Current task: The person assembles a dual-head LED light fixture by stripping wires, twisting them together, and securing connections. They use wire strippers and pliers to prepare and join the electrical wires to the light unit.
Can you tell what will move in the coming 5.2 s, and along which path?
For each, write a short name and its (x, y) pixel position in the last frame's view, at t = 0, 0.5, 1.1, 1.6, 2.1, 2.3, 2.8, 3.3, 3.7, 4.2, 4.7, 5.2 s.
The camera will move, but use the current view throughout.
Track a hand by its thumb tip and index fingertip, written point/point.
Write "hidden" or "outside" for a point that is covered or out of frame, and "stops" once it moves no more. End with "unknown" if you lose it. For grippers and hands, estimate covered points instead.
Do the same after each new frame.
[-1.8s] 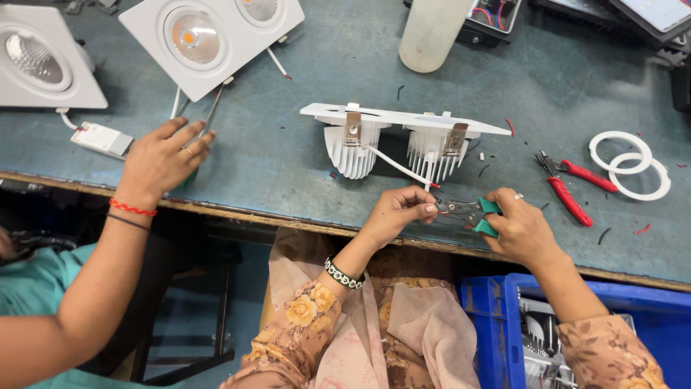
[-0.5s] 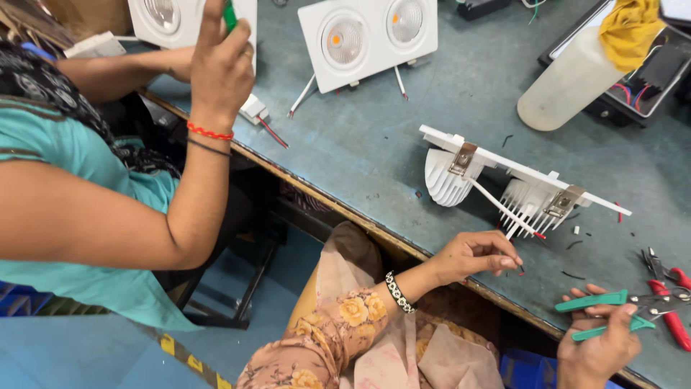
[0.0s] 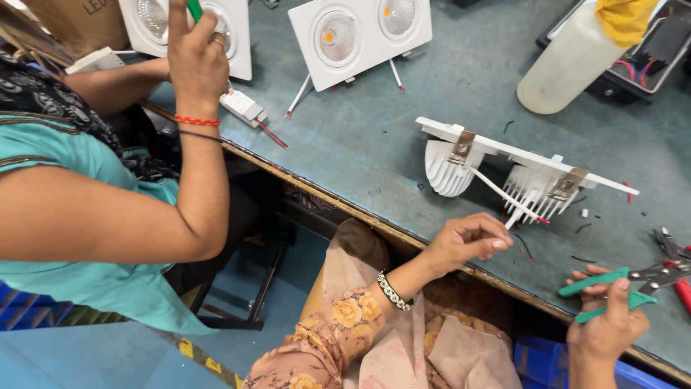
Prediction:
green-handled wire stripper: (628, 286) (623, 287) (617, 284) (548, 241) (589, 228) (576, 261) (523, 266) stops
left hand: (501, 245)/(505, 245) (498, 242)/(500, 238) (524, 233)/(532, 220) (490, 230)/(489, 224) (491, 229)/(491, 223) (484, 226)/(484, 220) (497, 243)/(498, 238) (500, 248)/(501, 242) (499, 248)/(500, 243) (498, 246)/(501, 242) (496, 244)/(499, 241) (501, 244)/(502, 240)
right hand: (622, 287)/(594, 298) (625, 282)/(594, 296) (598, 280)/(580, 280) (528, 249)/(509, 244) (569, 228)/(547, 224) (546, 265)/(535, 258) (518, 295)/(520, 246) (519, 285)/(520, 244) (512, 276)/(522, 263) (512, 276)/(521, 263) (499, 275)/(515, 272) (503, 276)/(511, 271)

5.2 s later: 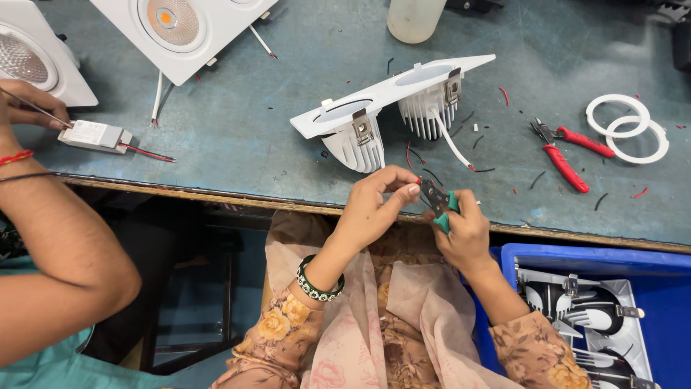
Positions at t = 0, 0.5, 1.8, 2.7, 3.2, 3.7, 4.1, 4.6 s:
green-handled wire stripper: (441, 202) (437, 208) (478, 198) (440, 199) (425, 201) stops
left hand: (414, 189)/(414, 184) (412, 181)/(417, 180) (419, 205)/(418, 203) (399, 200)/(395, 202) (396, 208)/(393, 202) (398, 212)/(395, 208) (399, 209)/(395, 208) (399, 200)/(401, 200)
right hand: (427, 215)/(433, 208) (447, 214)/(424, 196) (423, 208)/(429, 199) (435, 203)/(427, 196) (437, 210)/(430, 202) (434, 212)/(424, 196) (433, 210)/(419, 191) (422, 213)/(415, 193)

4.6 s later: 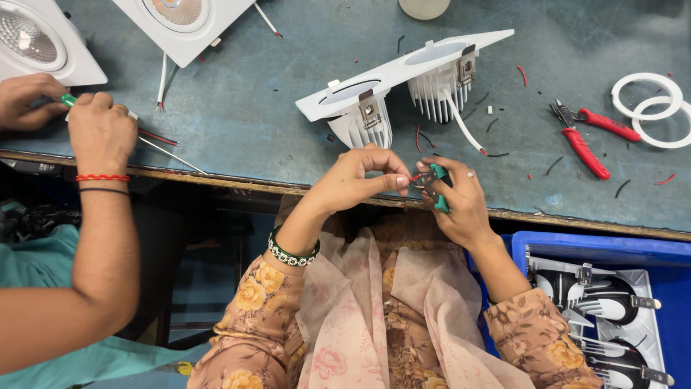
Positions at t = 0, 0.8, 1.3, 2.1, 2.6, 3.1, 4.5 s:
green-handled wire stripper: (434, 183) (438, 182) (441, 187) (444, 189) (455, 189) (509, 160) (487, 165)
left hand: (403, 181)/(405, 182) (405, 185)/(405, 184) (402, 184)/(404, 183) (405, 182)/(406, 182) (403, 178)/(410, 182) (414, 175)/(412, 174) (408, 199)/(413, 184)
right hand: (428, 196)/(421, 175) (441, 188)/(430, 158) (438, 197)/(440, 187) (441, 198)/(447, 193) (460, 194)/(450, 195) (495, 172)/(518, 169) (438, 180)/(426, 178)

